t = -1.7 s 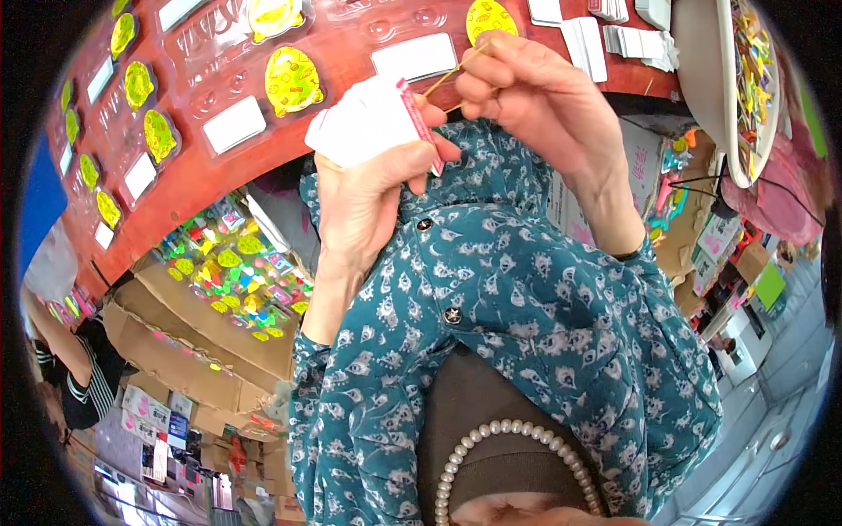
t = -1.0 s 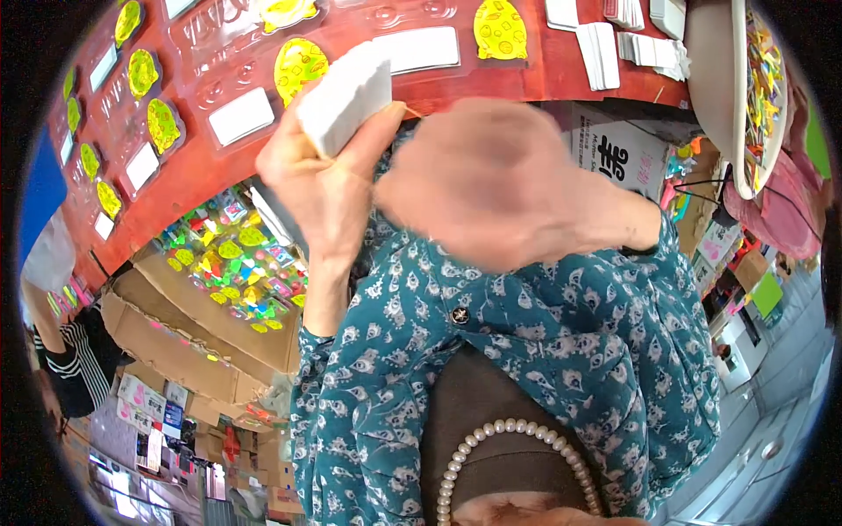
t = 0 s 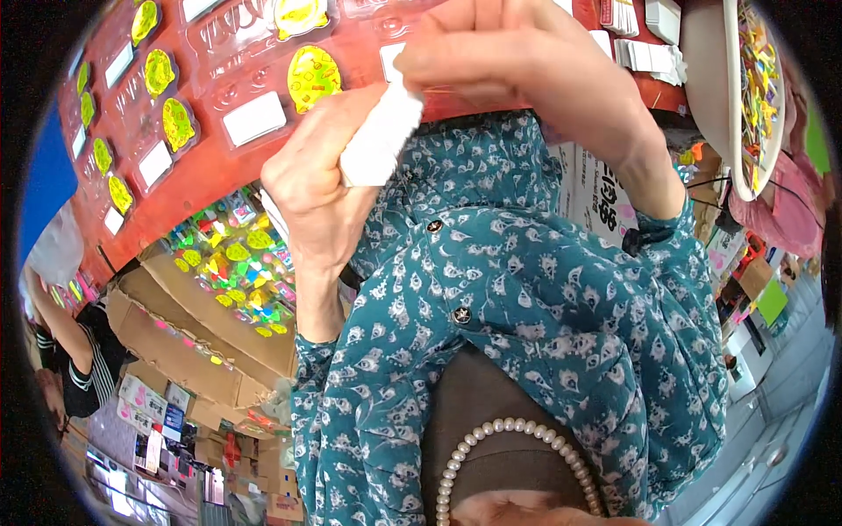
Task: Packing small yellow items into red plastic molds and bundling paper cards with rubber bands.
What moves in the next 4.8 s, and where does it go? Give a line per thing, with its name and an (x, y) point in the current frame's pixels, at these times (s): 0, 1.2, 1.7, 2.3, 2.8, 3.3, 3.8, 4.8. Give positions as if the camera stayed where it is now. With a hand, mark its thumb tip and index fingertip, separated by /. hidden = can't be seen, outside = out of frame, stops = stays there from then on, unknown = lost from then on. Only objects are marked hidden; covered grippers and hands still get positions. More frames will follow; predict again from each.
thick stack of white cards: (382, 134) (363, 124) (277, 94) (286, 87) (201, 140) (291, 95) (390, 106) outside
yellow rubber band: hidden hidden (339, 85) (271, 140) (209, 152) (321, 111) (393, 8) outside
left hand: (393, 132)/(388, 93) (349, 122)/(361, 73) (296, 98)/(263, 73) (308, 92)/(267, 70) (231, 139)/(239, 98) (252, 118)/(296, 68) (387, 97)/(378, 53) outside
right hand: (413, 46)/(425, 80) (345, 60)/(332, 50) (336, 171)/(278, 116) (319, 212)/(277, 182) (337, 116)/(319, 89) (343, 96)/(318, 16) (412, 147)/(322, 51) (596, 77)/(643, 56)

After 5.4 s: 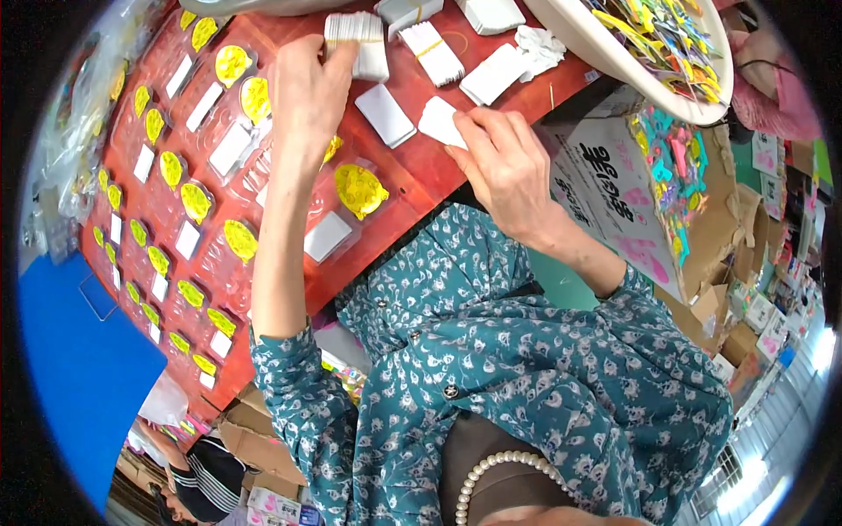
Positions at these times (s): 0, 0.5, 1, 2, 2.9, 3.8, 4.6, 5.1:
thick stack of white cards: (357, 45) (347, 44) (343, 63) stops
yellow rubber band: (355, 39) (349, 34) (335, 40) hidden hidden hidden hidden hidden
stack of narrow red-and-white labels: (443, 122) (447, 142) (446, 154) (456, 127) (279, 239) (270, 280) (263, 294) (305, 279)
left hand: (346, 44)/(337, 59) (333, 42)/(325, 55) (427, 84)/(436, 62) (404, 178)/(406, 159) (237, 245)/(253, 207) (249, 270)/(252, 230) (269, 287)/(258, 255) (326, 270)/(226, 263)
right hand: (458, 153)/(462, 119) (464, 183)/(463, 136) (485, 176)/(464, 138) (498, 139)/(475, 111) (312, 233)/(294, 206) (318, 287)/(282, 267) (310, 305)/(295, 279) (307, 287)/(294, 264)

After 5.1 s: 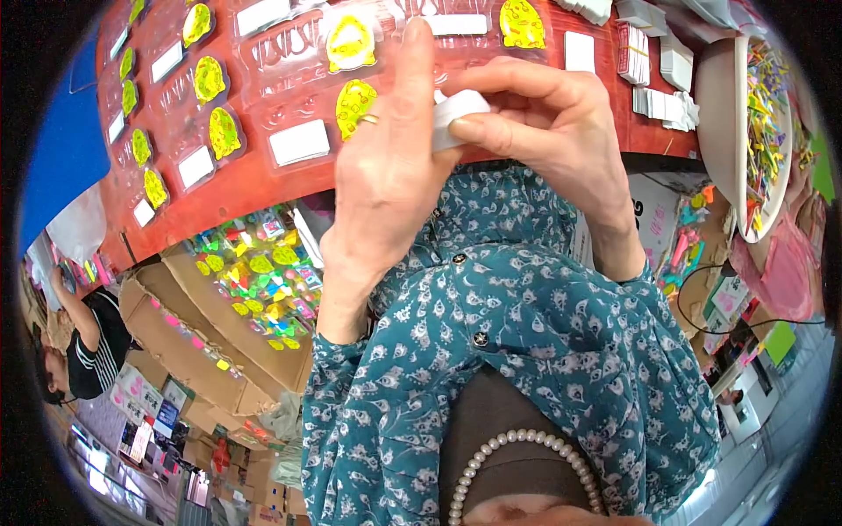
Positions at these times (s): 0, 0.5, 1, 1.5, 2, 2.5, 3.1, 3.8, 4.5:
stack of narrow red-and-white labels: (455, 118) (388, 131) (363, 151) (328, 173) (306, 185) (289, 174) (273, 186) (284, 180) (272, 173)
narrow red-and-white label: hidden hidden hidden hidden hidden hidden (307, 164) (274, 67) (280, 80)
left hand: (439, 134)/(385, 24) (347, 117)/(373, 74) (370, 150)/(340, 105) (343, 170)/(313, 138) (303, 177)/(289, 156) (269, 169)/(271, 145) (265, 185)/(259, 157) (278, 170)/(267, 152) (248, 175)/(246, 136)
right hand: (456, 126)/(442, 97) (439, 146)/(429, 113) (418, 149)/(400, 130) (387, 163)/(370, 149) (339, 166)/(339, 157) (324, 109)/(297, 97) (345, 167)/(308, 148) (278, 47)/(279, 40) (281, 162)/(269, 148)

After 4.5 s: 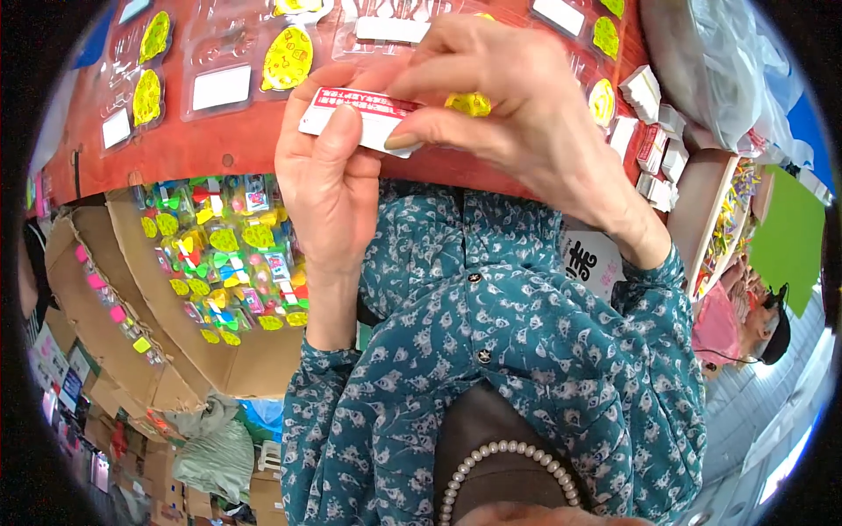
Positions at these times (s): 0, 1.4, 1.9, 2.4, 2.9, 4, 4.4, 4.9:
stack of narrow red-and-white labels: (360, 122) (442, 101) (411, 84) (403, 42) (405, 34) (451, 22) (446, 9) (438, 27)
narrow red-and-white label: (366, 101) outside outside outside stops
narrow red-and-white label: hidden hidden hidden hidden hidden (455, 1) outside outside
left hand: (338, 110)/(340, 67) (438, 73)/(431, 53) (398, 56)/(395, 37) (391, 14)/outside (391, 13)/outside outside outside outside
right hand: (412, 114)/(398, 92) outside outside (441, 39)/(420, 21) (444, 21)/(426, 15) (486, 1)/outside outside outside

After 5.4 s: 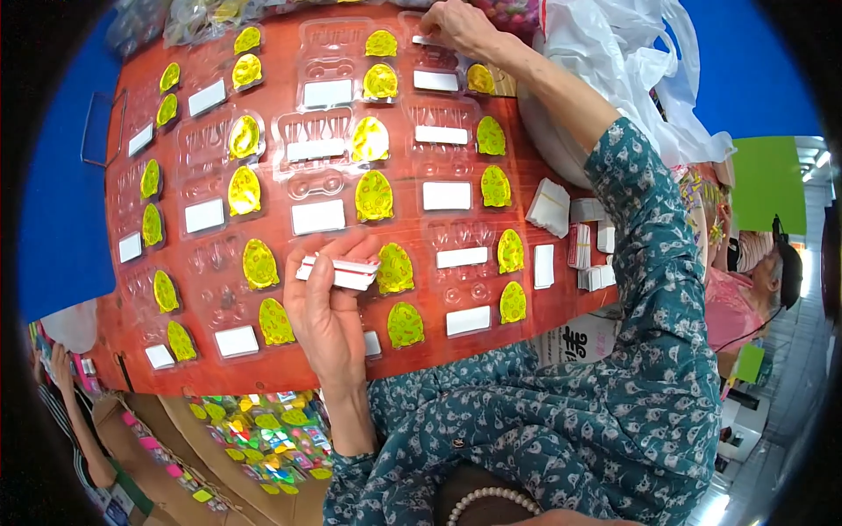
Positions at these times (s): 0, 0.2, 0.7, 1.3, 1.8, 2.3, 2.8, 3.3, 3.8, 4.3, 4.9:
stack of narrow red-and-white labels: (337, 271) (334, 258) (332, 272) (331, 271) (329, 274) (299, 280) (298, 281) (288, 285) (291, 287) (292, 289) (268, 294)
narrow red-and-white label: hidden hidden hidden hidden hidden hidden hidden (309, 58) (348, 36) (340, 37) (331, 35)
left hand: (320, 255)/(321, 235) (308, 249)/(310, 225) (314, 260)/(316, 241) (309, 259)/(314, 239) (307, 264)/(311, 238) (285, 258)/(291, 231) (281, 270)/(268, 243) (267, 272)/(271, 251) (268, 273)/(276, 250) (267, 277)/(271, 251) (248, 285)/(239, 262)
right hand: (420, 38)/(434, 27) (404, 42)/(410, 36) (455, 35)/(456, 25) (446, 31)/(445, 23) (445, 29)/(442, 17) (347, 99)/(353, 102) (326, 262)/(332, 254) (329, 60)/(317, 56) (355, 26)/(354, 18) (351, 29)/(347, 18) (271, 274)/(285, 265)

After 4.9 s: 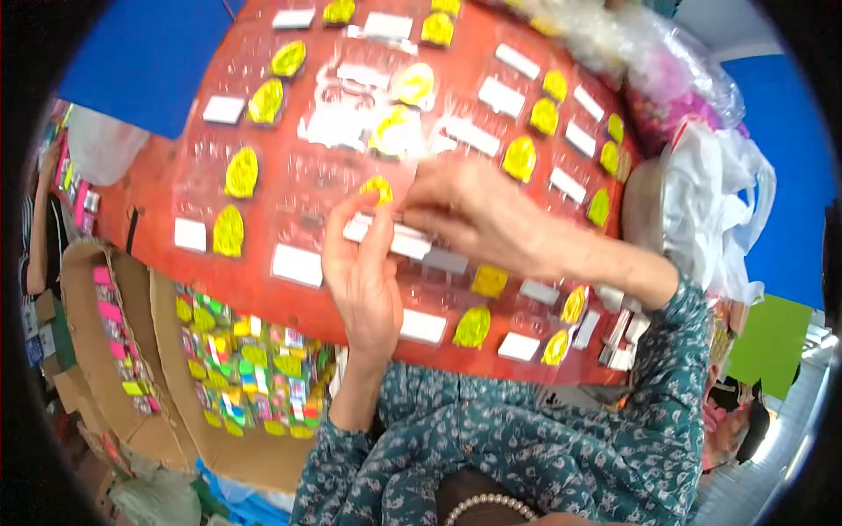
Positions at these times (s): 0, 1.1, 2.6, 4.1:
stack of narrow red-and-white labels: (387, 237) (339, 219) (319, 231) (327, 226)
left hand: (372, 218)/(368, 194) (318, 201)/(325, 189) (306, 208)/(305, 185) (308, 204)/(315, 186)
right hand: (406, 220)/(417, 220) outside (339, 210)/(329, 201) (363, 69)/(368, 62)

